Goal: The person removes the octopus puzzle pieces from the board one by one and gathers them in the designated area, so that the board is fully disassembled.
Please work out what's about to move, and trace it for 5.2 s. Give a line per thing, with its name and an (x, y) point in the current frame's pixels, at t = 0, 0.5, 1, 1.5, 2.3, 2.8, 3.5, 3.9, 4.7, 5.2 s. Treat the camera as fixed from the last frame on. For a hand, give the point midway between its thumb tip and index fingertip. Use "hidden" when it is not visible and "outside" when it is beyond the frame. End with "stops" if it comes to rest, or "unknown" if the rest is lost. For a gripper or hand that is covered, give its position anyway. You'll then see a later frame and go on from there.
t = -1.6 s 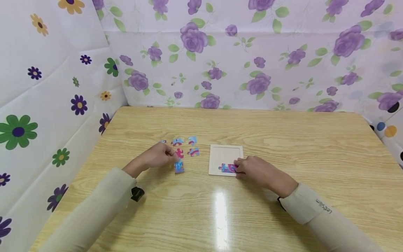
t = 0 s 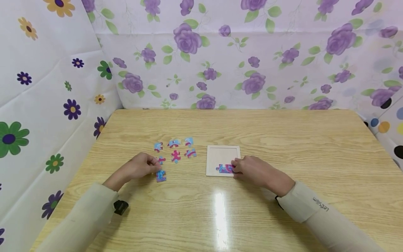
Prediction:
left hand: (160, 167) (158, 167) (157, 167) (162, 163) (186, 162) (202, 163) (215, 166) stops

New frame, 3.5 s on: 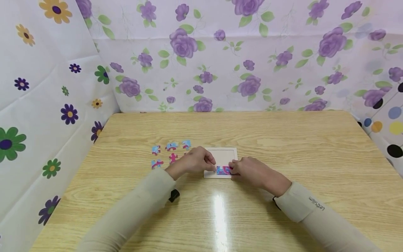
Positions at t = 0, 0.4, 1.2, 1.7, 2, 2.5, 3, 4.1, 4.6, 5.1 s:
blue and pink edge puzzle piece: (220, 170) (221, 170) (221, 171) (221, 171) (221, 171) (221, 171) (221, 171) (216, 167) (200, 166) (186, 169)
left hand: (212, 167) (215, 169) (216, 167) (215, 167) (216, 167) (215, 167) (215, 167) (210, 163) (192, 163) (177, 165)

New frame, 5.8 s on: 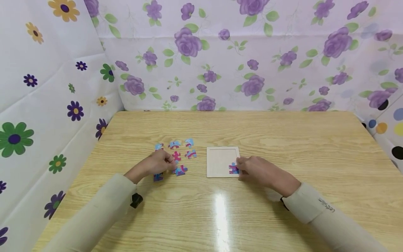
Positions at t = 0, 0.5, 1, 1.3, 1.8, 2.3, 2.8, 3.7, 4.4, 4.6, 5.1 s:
purple and blue corner puzzle piece: (234, 169) (234, 169) (234, 169) (234, 169) (234, 169) (234, 169) (234, 169) (232, 168) (218, 163) (212, 163) (199, 165)
left hand: (173, 166) (171, 168) (173, 167) (183, 164) (204, 164) (218, 164) (226, 167) (226, 165) (212, 160) (206, 160) (193, 161)

